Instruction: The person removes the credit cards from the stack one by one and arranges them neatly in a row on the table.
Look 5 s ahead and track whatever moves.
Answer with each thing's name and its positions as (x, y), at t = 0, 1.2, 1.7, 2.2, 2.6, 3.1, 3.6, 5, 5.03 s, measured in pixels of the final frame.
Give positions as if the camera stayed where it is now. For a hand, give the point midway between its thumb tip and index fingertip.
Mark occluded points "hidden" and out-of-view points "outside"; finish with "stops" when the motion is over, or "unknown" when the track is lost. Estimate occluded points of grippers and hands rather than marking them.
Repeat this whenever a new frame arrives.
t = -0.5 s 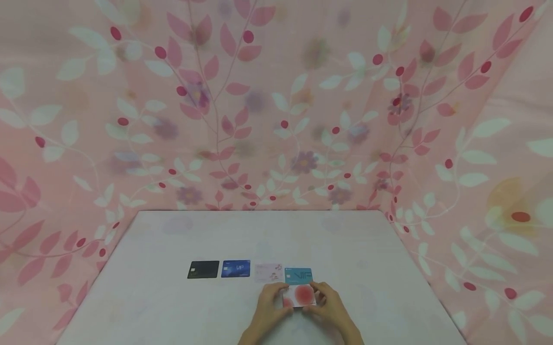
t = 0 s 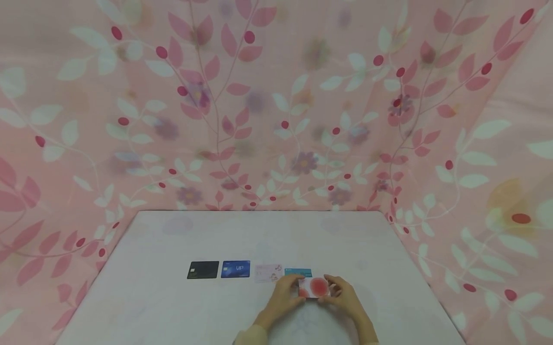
white card with red circles: (314, 287) (322, 277) (322, 278) (324, 279) stops
left hand: (304, 289) (311, 281) (311, 283) (313, 284) stops
right hand: (320, 290) (328, 280) (329, 282) (330, 282) (332, 283) stops

